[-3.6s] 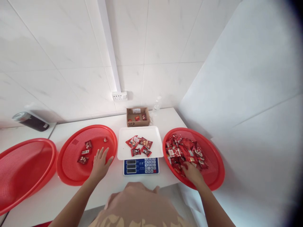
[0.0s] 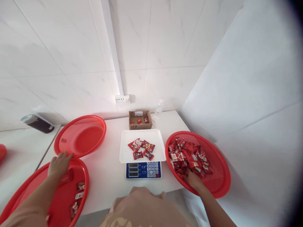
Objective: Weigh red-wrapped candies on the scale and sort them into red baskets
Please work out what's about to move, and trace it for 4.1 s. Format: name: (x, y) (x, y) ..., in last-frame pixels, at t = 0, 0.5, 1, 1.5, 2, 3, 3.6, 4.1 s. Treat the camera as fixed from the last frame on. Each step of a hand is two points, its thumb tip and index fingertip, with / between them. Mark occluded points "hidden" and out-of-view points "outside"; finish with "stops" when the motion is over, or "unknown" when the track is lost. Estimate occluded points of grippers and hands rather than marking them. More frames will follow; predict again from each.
red plastic basket: (80, 136) (90, 139) (97, 138) stops
red and white patterned candy packet: (135, 144) (135, 144) (137, 143) (121, 136) (106, 146) stops
dark red and gold candy packet: (148, 146) (148, 146) (148, 146) (148, 146) (148, 146) (146, 143) (137, 150) (117, 147)
small dark red candy packet: (138, 155) (138, 155) (138, 155) (138, 155) (139, 154) (138, 157) (139, 158) (116, 150)
small dark red candy packet: (149, 155) (149, 155) (149, 155) (149, 155) (146, 154) (152, 145) (141, 153) (117, 148)
left hand: (64, 160)/(71, 153) (106, 151)/(107, 148) (135, 148)/(136, 138) (120, 141)/(119, 132) (137, 157)/(142, 150) (141, 149)/(140, 149) (141, 148)/(142, 151) (117, 139)/(119, 142)
right hand: (184, 174)/(184, 169) (183, 173)/(184, 169) (187, 170)/(186, 169) (157, 156)/(155, 153) (149, 157)/(148, 152) (150, 148)/(149, 145) (140, 154)/(143, 151) (149, 156)/(148, 151)

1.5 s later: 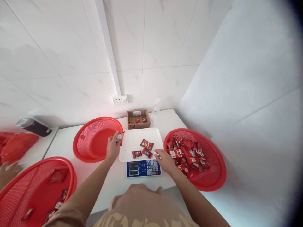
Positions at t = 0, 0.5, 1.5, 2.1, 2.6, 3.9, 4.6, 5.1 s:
red and white patterned candy packet: (120, 136) (106, 147) stops
dark red and gold candy packet: (147, 144) (147, 144) (145, 142) (137, 149) (117, 147) (91, 151) stops
small dark red candy packet: (137, 154) (138, 152) (138, 156) (139, 157) (116, 150) (91, 142) stops
small dark red candy packet: (148, 153) (146, 152) (151, 144) (140, 152) (117, 148) (95, 143) stops
left hand: (119, 141)/(118, 132) (136, 156)/(141, 149) (140, 148)/(139, 148) (140, 146)/(142, 149) (116, 139)/(118, 142) (110, 154)/(107, 147) (139, 167)/(140, 154) (141, 164)/(140, 153)
right hand: (156, 154)/(154, 150) (148, 155)/(147, 150) (149, 146)/(148, 143) (139, 153)/(143, 149) (149, 154)/(148, 149) (189, 162)/(191, 156) (147, 147)/(148, 146) (148, 150)/(150, 145)

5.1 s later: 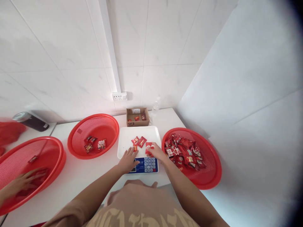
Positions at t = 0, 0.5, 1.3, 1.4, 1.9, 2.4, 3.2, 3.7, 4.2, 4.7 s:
small orange-red candy: (135, 148) (135, 147) (131, 148) (133, 151) (135, 161) (131, 161) (129, 162) (129, 165) (129, 167) (136, 164)
red candy packet with white label: hidden hidden hidden hidden hidden hidden hidden (187, 155) (135, 148) (135, 148)
left hand: (138, 162)/(138, 151) (138, 162)/(139, 151) (131, 151)/(131, 149) (132, 153)/(131, 147) (133, 157)/(134, 154) (129, 156)/(131, 155) (130, 156)/(132, 157) (130, 159)/(131, 160) (130, 160)/(131, 162) (137, 160)/(138, 159)
right hand: (146, 148)/(148, 143) (162, 150)/(161, 148) unknown

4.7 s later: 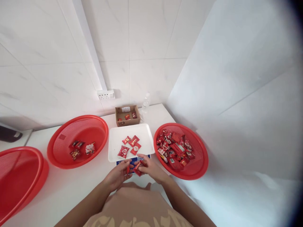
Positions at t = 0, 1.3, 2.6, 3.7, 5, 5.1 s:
red plastic basket: (78, 141) (78, 141) (78, 141) (78, 141) (82, 148) (81, 153)
small orange-red candy: (127, 169) (128, 149) stops
red candy packet with white label: (124, 151) (127, 146) (122, 147) stops
left hand: (129, 162)/(130, 161) (130, 160)/(130, 150) (101, 161)/(97, 151) (102, 165)/(100, 157) (80, 172)/(79, 168) (71, 178)/(71, 173)
right hand: (139, 168)/(137, 155) (159, 164)/(159, 153) (159, 162)/(159, 152) stops

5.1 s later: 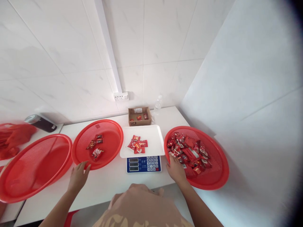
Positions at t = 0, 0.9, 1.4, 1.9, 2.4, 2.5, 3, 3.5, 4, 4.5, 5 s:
red plastic basket: (36, 167) (67, 142) (78, 134) (90, 134) (97, 140) stops
red plastic basket: (98, 144) (37, 178) stops
red candy packet with white lettering: (143, 144) (143, 144) (143, 144) (143, 144) (143, 144) (143, 144) (143, 144) (143, 144) (143, 138) (136, 133) (105, 134)
red candy packet with round logo: (140, 150) (140, 150) (140, 150) (140, 150) (140, 150) (140, 150) (140, 150) (140, 150) (140, 139) (132, 138) (97, 139)
red candy packet with white label: (133, 145) (133, 145) (133, 145) (133, 145) (133, 145) (133, 144) (131, 140) (101, 133) stops

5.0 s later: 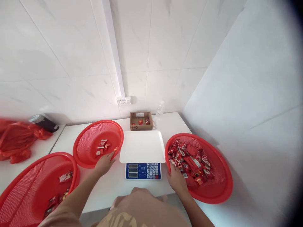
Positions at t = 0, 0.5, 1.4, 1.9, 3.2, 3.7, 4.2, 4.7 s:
red plastic basket: (98, 144) (93, 135) (89, 133) stops
large red packet with yellow print: hidden hidden (193, 166) (161, 166) (135, 149) stops
bunch of small red candies: hidden hidden hidden hidden (186, 169) (194, 169) (150, 168) (150, 156)
left hand: (115, 156)/(114, 151) (98, 150)/(100, 148) (134, 164)/(136, 157) (154, 164)/(155, 162) (138, 159)/(135, 154) (146, 163)/(145, 161) (146, 157)/(149, 157) (135, 160)/(136, 159)
right hand: (170, 172)/(170, 162) (176, 167)/(177, 161) (195, 165)/(195, 162) (168, 162)/(166, 157) (184, 174)/(182, 170) (194, 169)/(193, 165) (151, 168)/(150, 163) (150, 149)/(150, 145)

